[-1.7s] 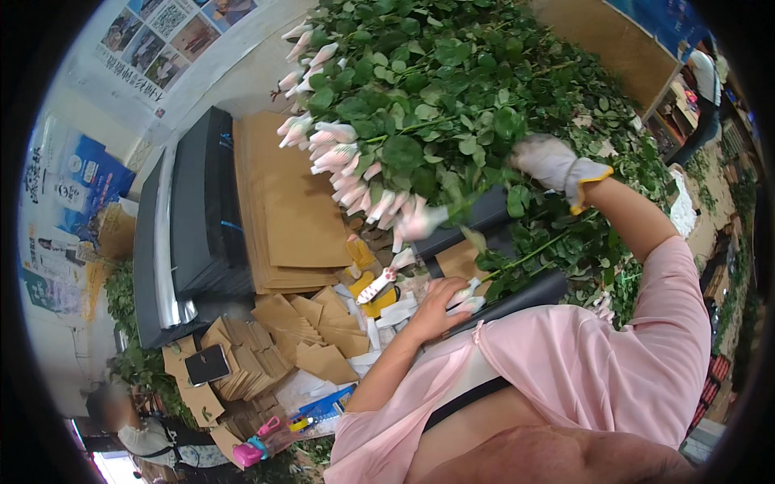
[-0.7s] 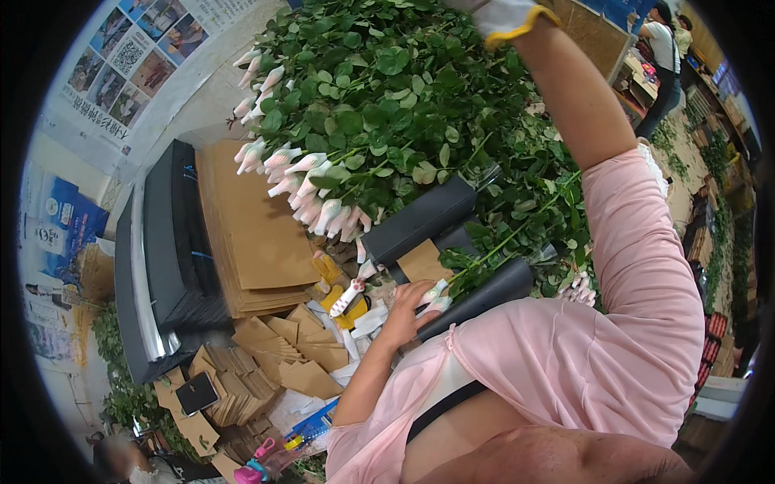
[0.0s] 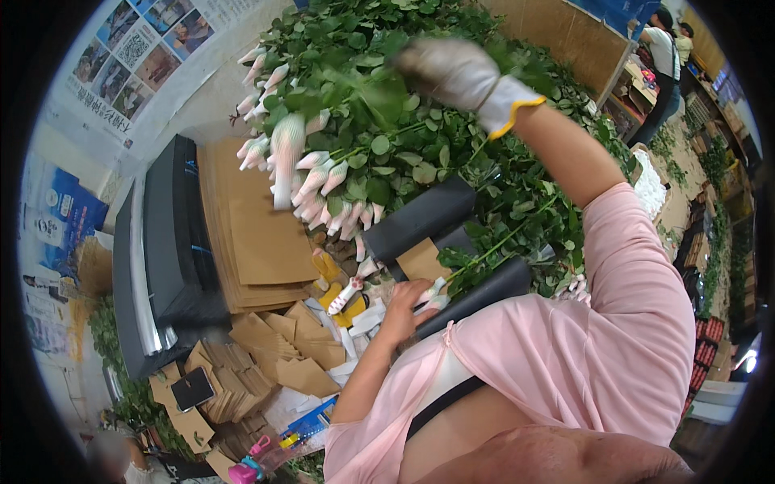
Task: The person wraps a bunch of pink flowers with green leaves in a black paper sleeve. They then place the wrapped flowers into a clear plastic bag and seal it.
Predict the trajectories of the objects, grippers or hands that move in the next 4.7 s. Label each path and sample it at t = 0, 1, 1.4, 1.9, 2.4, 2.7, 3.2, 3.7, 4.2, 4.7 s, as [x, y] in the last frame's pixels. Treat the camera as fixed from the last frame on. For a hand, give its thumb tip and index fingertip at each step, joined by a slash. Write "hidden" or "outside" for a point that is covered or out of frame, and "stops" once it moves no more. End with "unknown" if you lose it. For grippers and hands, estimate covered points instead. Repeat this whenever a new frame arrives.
pink long-stemmed rose: [288, 148] [429, 289] [431, 292] [429, 290] hidden hidden hidden [422, 279] stops
pink long-stemmed rose: hidden [332, 178] [332, 178] [325, 153] [282, 144] [385, 237] [409, 262] [418, 259] [419, 262] [409, 264]
left hand: [434, 312]/[430, 284] [438, 302]/[428, 287] [435, 297]/[427, 279] [435, 294]/[426, 268] [431, 292]/[421, 267] [430, 295]/[421, 270] [435, 292]/[424, 271] [435, 296]/[425, 270] [418, 273]/[403, 269] [394, 274]/[392, 271]
right hand: [414, 82]/[392, 64] [514, 223]/[498, 216] [482, 158]/[477, 144] [420, 101]/[422, 110] [418, 70]/[399, 62] [529, 138]/[504, 124] [510, 207]/[498, 201] [458, 264]/[432, 246] [465, 282]/[432, 257] [457, 273]/[431, 254]

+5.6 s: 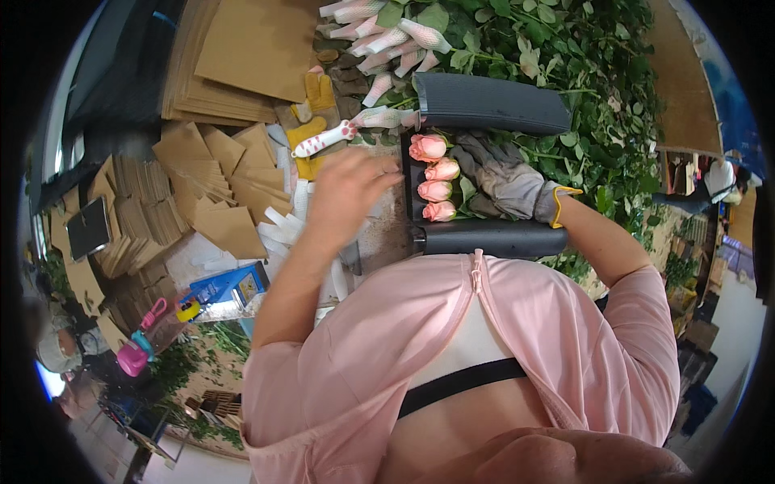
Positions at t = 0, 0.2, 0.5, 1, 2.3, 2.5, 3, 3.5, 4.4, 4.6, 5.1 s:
pink long-stemmed rose: [427, 148] [432, 146] [425, 150] [420, 147] [435, 149] [433, 150] [419, 154] [424, 163] [427, 170] [423, 167] hidden
left hand: [394, 180]/[392, 163] [434, 161]/[436, 149] [426, 175]/[433, 159] [431, 205]/[443, 167] [432, 217]/[442, 189] [438, 212]/[450, 180] [420, 178]/[432, 167] [431, 177]/[439, 148] [432, 181]/[440, 153] [429, 179]/[436, 151] [424, 148]/[429, 147]
right hand: [475, 200]/[452, 145] [470, 194]/[455, 148] [473, 199]/[453, 150] [475, 195]/[455, 148] [484, 153]/[472, 139] [478, 158]/[462, 143] [555, 159]/[550, 142] [551, 173]/[550, 155] unknown

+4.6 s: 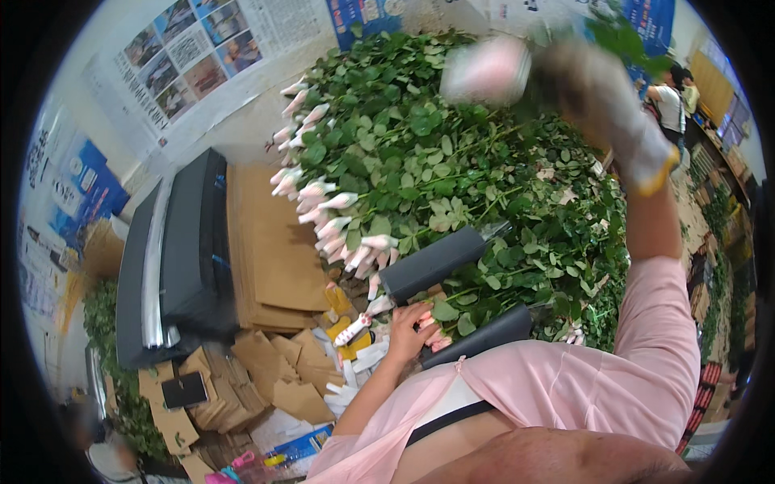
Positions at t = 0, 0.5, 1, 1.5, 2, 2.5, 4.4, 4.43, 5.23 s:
pink long-stemmed rose: [488, 70] [439, 308] [421, 295] [420, 297] [422, 305] [424, 305] hidden hidden hidden
black corrugated paper sleeve: [454, 296] [454, 296] [454, 296] [454, 296] [454, 296] [454, 296] [443, 305] [445, 301] [470, 274]
white mesh bud sleeve: [484, 70] [437, 309] [445, 315] [416, 319] hidden hidden hidden hidden hidden
left hand: [435, 327]/[430, 306] [417, 308]/[425, 306] [429, 320]/[431, 304] [414, 338]/[409, 314] [439, 343]/[428, 323] [445, 344]/[439, 324] [390, 328]/[383, 311] [394, 322]/[385, 304] [414, 271]/[409, 274]
right hand: [538, 90]/[518, 87] [486, 296]/[485, 289] [456, 289]/[443, 285] [477, 291]/[450, 279] [456, 308]/[461, 300] [438, 311]/[436, 305] [458, 331]/[434, 322] [454, 326]/[429, 314] [355, 347]/[342, 343]

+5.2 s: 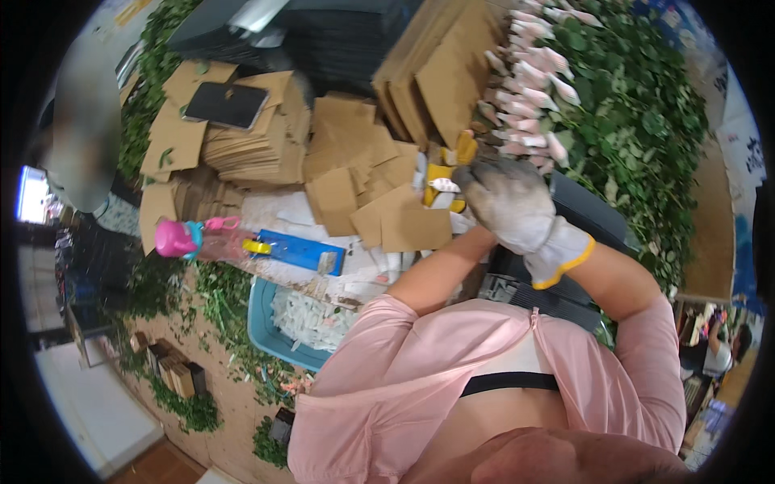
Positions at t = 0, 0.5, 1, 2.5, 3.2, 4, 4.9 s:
black corrugated paper sleeve: [572, 248] [566, 240] [556, 267] [551, 252] [565, 259] stops
small brown cardboard piece: [414, 220] [400, 219] [569, 254] [544, 256] [553, 258] stops
bunch of pink roses: hidden hidden hidden [558, 113] [556, 95] [554, 74] [688, 117]
left hand: [538, 197]/[529, 194] [538, 209]/[527, 208] [530, 208]/[515, 210] [508, 263]/[524, 252] [534, 270]/[549, 255] [588, 121]/[585, 126] [553, 110]/[568, 98]
right hand: [471, 207]/[463, 193] [433, 197]/[431, 191] [557, 258]/[555, 260] [617, 163]/[618, 157] [585, 233]/[587, 236] [644, 181]/[647, 161] [687, 139]/[687, 120]

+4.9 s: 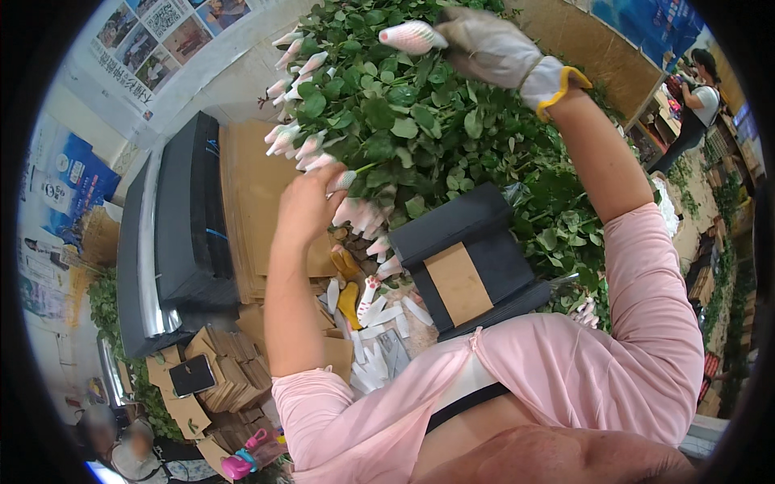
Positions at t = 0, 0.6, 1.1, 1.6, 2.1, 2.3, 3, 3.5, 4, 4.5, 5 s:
bunch of pink roses: [421, 39] [407, 91] [401, 135] [381, 151] [396, 194] [448, 87] [394, 209] [548, 29] [385, 193] [372, 209] [599, 52]
left hand: [343, 192]/[342, 168] [348, 212]/[343, 194] [365, 213]/[355, 192] [355, 165]/[348, 124] [374, 202]/[364, 172] [387, 231]/[370, 212] [377, 213]/[377, 186] [360, 192]/[355, 169] [381, 213]/[369, 181] [387, 185]/[386, 171] [355, 179]/[347, 179]
right hand: [443, 56]/[425, 41] [426, 86]/[396, 61] [425, 113]/[397, 106] [402, 134]/[380, 109] [401, 173]/[384, 150] [454, 70]/[426, 64] [416, 192]/[407, 182] [577, 18]/outside [419, 192]/[412, 165] [421, 182]/[413, 175] outside

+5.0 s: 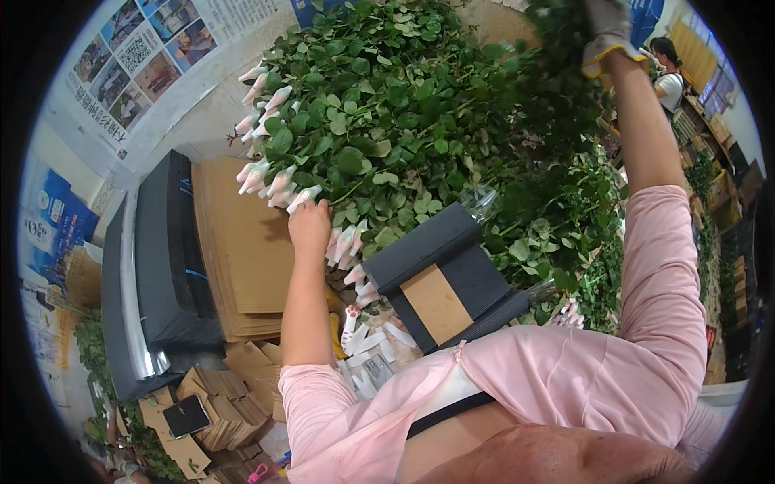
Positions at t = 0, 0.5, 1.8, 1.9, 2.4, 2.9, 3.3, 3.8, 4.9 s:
bunch of pink roses: [559, 60] [390, 133] [411, 260] [407, 278] [401, 296] [400, 298] [370, 280] [376, 273] [438, 282]
white mesh bud sleeve: hidden hidden [400, 281] [398, 284] [392, 336] [382, 409] hidden hidden hidden
white mesh bud sleeve: hidden hidden [435, 296] [434, 298] [432, 317] [428, 315] [402, 299] [384, 372] hidden
left hand: [329, 209]/[322, 209] [343, 211]/[339, 207] [390, 347]/[363, 334] [382, 347]/[358, 337] [389, 375]/[376, 364] [373, 414]/[355, 406] [395, 376]/[383, 359] [366, 393]/[381, 397] [439, 328]/[437, 300]
right hand: [560, 1]/outside [428, 117]/[412, 97] [408, 242]/[387, 219] [405, 246]/[384, 225] [391, 262]/[373, 258] [396, 263]/[384, 259] [373, 248]/[356, 242] [376, 243]/[354, 229] [475, 286]/[453, 254]

